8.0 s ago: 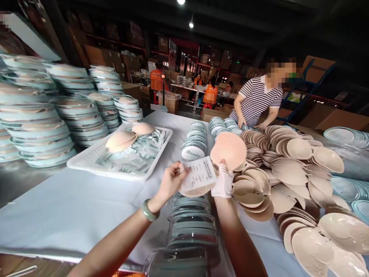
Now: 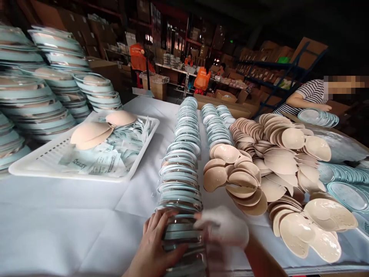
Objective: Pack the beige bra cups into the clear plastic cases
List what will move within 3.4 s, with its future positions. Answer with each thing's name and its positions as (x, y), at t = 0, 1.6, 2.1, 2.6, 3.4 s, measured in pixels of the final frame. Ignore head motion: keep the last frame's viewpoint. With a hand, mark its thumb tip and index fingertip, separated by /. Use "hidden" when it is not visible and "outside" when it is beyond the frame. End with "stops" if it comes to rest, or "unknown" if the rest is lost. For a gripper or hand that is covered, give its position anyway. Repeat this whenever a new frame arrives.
row of clear plastic cases: (181, 223) (171, 258) (177, 214) (177, 214) (180, 194)
pair of beige bra cups: hidden (162, 220) (169, 243) (175, 261) hidden
left hand: (176, 238)/(176, 214) (168, 194)/(165, 171) (159, 276)/(165, 247) (157, 268)/(162, 241) (157, 185)/(157, 166)
right hand: (202, 226)/(195, 213) (182, 226)/(178, 207) unknown

